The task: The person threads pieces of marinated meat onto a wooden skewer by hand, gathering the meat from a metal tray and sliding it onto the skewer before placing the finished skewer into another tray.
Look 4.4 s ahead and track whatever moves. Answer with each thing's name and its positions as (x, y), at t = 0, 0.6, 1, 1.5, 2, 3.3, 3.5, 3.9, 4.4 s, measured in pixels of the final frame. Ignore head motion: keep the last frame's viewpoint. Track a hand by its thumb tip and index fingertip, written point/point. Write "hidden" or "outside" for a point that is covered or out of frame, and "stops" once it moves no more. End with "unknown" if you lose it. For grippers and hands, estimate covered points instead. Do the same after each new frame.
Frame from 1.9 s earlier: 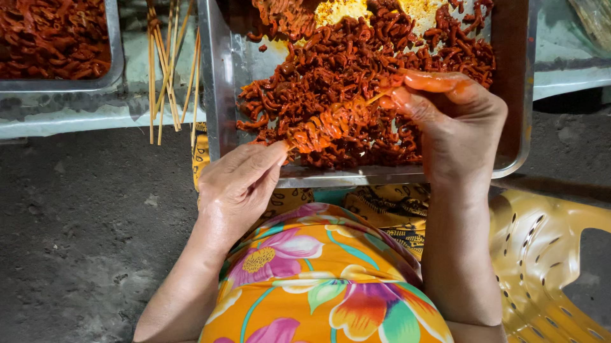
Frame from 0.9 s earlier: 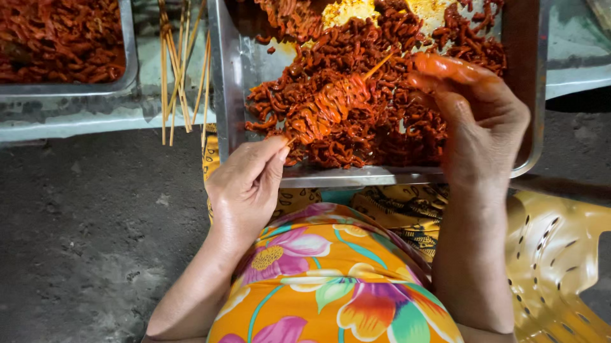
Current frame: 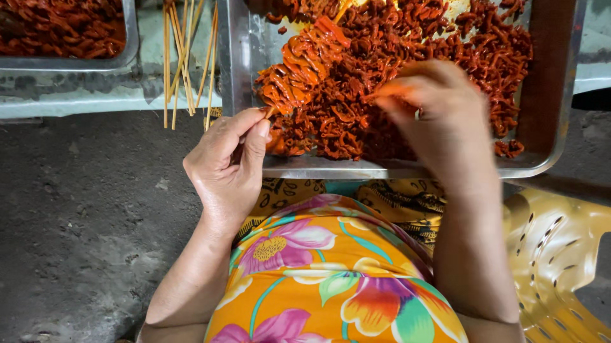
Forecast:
wooden skewer threaded with marinated meat: (304, 65) (316, 79) (323, 84) (325, 84) (334, 96) (355, 114) (354, 112) (315, 71) (312, 69)
strip of red marinated meat: hidden hidden hidden (387, 119) (405, 110) (414, 73) (398, 82) hidden hidden
left hand: (264, 122)/(259, 113) (274, 126)/(270, 117) (275, 128)/(273, 120) (277, 126)/(273, 117) (282, 135)/(280, 129) (301, 149)/(300, 141) (300, 151)/(300, 141) (273, 126)/(269, 118) (273, 125)/(268, 117)
right hand: (381, 100)/(389, 94) (446, 108)/(446, 93) (415, 116)/(424, 97) (400, 122)/(401, 110) (427, 108)/(424, 94) (423, 89)/(435, 78) (408, 101)/(419, 85) (396, 117)/(396, 105) (387, 120)/(391, 101)

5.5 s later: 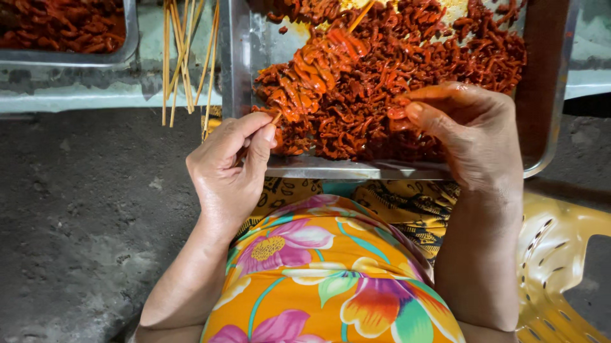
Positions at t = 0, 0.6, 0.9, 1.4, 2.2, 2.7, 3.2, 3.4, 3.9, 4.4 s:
strip of red marinated meat: (398, 112) (412, 111) hidden hidden hidden hidden hidden hidden hidden hidden
right hand: (413, 111)/(413, 98) (422, 109)/(437, 92) (379, 133)/(381, 117) (373, 128)/(376, 115) (370, 131)/(368, 119) (393, 128)/(396, 122) (382, 141)/(369, 122) (377, 137)/(381, 127) (405, 128)/(405, 111) (338, 120)/(340, 75)

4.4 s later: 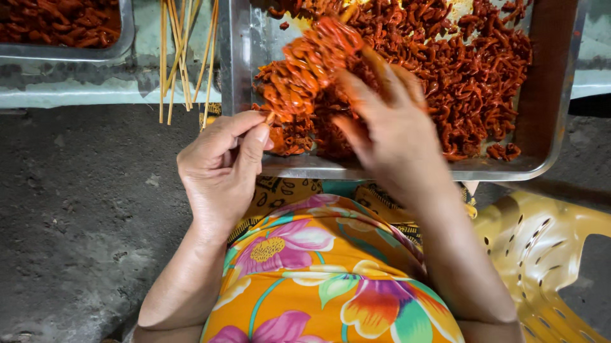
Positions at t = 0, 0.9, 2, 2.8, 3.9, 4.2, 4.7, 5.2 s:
wooden skewer threaded with marinated meat: (310, 67) (314, 65) (338, 97) (349, 113) (310, 58) stops
strip of red marinated meat: hidden (373, 87) (399, 97) (405, 92) hidden hidden hidden hidden
left hand: (263, 130)/(262, 118) (262, 131)/(261, 119) (280, 137)/(277, 129) (293, 147)/(290, 137) (261, 120)/(258, 111) (264, 121)/(260, 110) (257, 121)/(253, 111) (259, 123)/(254, 112)
right hand: (339, 120)/(343, 74) (387, 94)/(382, 70) (414, 99)/(422, 85) (435, 87)/(437, 70) (359, 155)/(357, 128) (369, 109)/(360, 79) (397, 113)/(405, 106) (389, 132)/(393, 121)

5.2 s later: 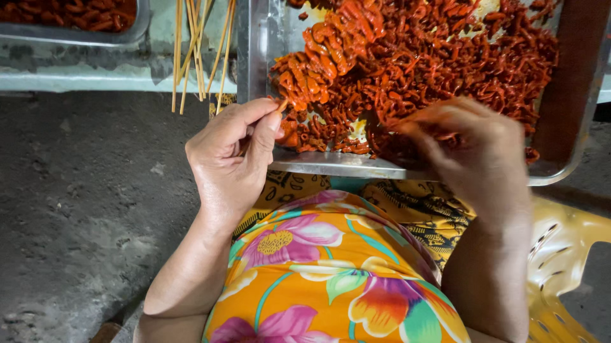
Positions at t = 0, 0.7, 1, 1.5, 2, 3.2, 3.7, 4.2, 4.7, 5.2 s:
wooden skewer threaded with marinated meat: (329, 52) (333, 50) (331, 47) (331, 50) (334, 67) (369, 109) (368, 110) (373, 102) (328, 62) (331, 59)
strip of red marinated meat: hidden hidden hidden hidden (391, 112) (429, 83) (427, 87) (417, 84) hidden hidden
left hand: (277, 117)/(272, 105) (276, 118)/(275, 105) (276, 118)/(274, 105) (276, 116)/(276, 104) (281, 122)/(280, 111) (308, 138)/(308, 130) (306, 139)/(306, 130) (313, 138)/(311, 127) (278, 126)/(276, 114) (282, 124)/(278, 111)
right hand: (409, 130)/(415, 119) (344, 113)/(340, 89) (356, 135)/(357, 127) (322, 129)/(321, 119) (404, 116)/(404, 94) (465, 87)/(452, 71) (459, 86)/(458, 76) (460, 87)/(447, 76) (382, 115)/(399, 76) (318, 179)/(310, 153)

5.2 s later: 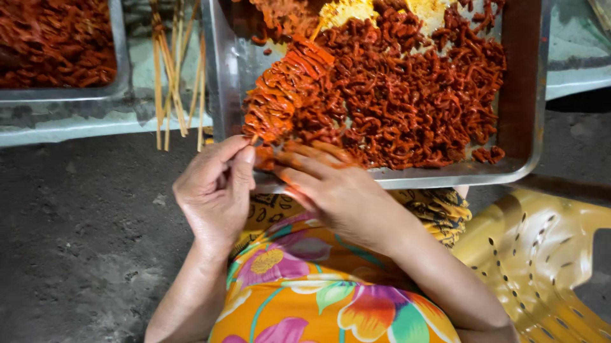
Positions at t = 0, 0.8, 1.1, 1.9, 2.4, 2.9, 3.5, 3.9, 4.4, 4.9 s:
wooden skewer threaded with marinated meat: (288, 90) (323, 103) (329, 99) (328, 103) (328, 108) (323, 118) (299, 111) (294, 108) (296, 111) (288, 112)
left hand: (251, 150)/(246, 139) (271, 158)/(266, 149) (279, 157)/(274, 147) (279, 157)/(274, 149) (279, 160)/(274, 154) (276, 165)/(271, 157) (266, 154)/(264, 150) (263, 155)/(261, 149) (262, 154)/(261, 150) (258, 154)/(256, 146)
right hand: (289, 197)/(278, 174) (318, 126)/(333, 118) (319, 129)/(317, 107) (346, 110)/(344, 111) (328, 114)/(334, 100) (362, 86)/(351, 73) (354, 106)/(335, 96) (317, 131)/(313, 117) (324, 123)/(316, 114) (297, 134)/(295, 131)

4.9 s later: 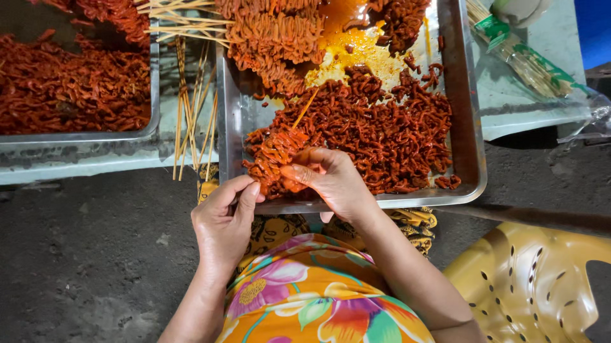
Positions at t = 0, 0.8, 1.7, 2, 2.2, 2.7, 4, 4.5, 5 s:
wooden skewer threaded with marinated meat: (280, 152) (284, 155) (301, 166) (300, 169) (299, 173) (315, 166) hidden hidden hidden
strip of red marinated meat: hidden (307, 166) (352, 143) (353, 145) (352, 145) (354, 155) hidden hidden hidden
handful of red marinated meat: hidden hidden hidden hidden hidden hidden (107, 112) (9, 77) hidden
left hand: (256, 186)/(254, 180) (259, 187)/(255, 183) (269, 192)/(264, 187) (267, 195)/(264, 189) (267, 204)/(265, 196) (299, 225)/(273, 218) (322, 229)/(312, 215) (318, 219)/(307, 205) (319, 229)/(302, 207)
right hand: (288, 170)/(286, 168) (315, 171)/(307, 162) (365, 125)/(356, 119) (362, 128)/(356, 125) (357, 130)/(356, 124) (353, 137)/(354, 131) (134, 131)/(90, 103) (29, 97)/(12, 79) (143, 108)/(137, 99)

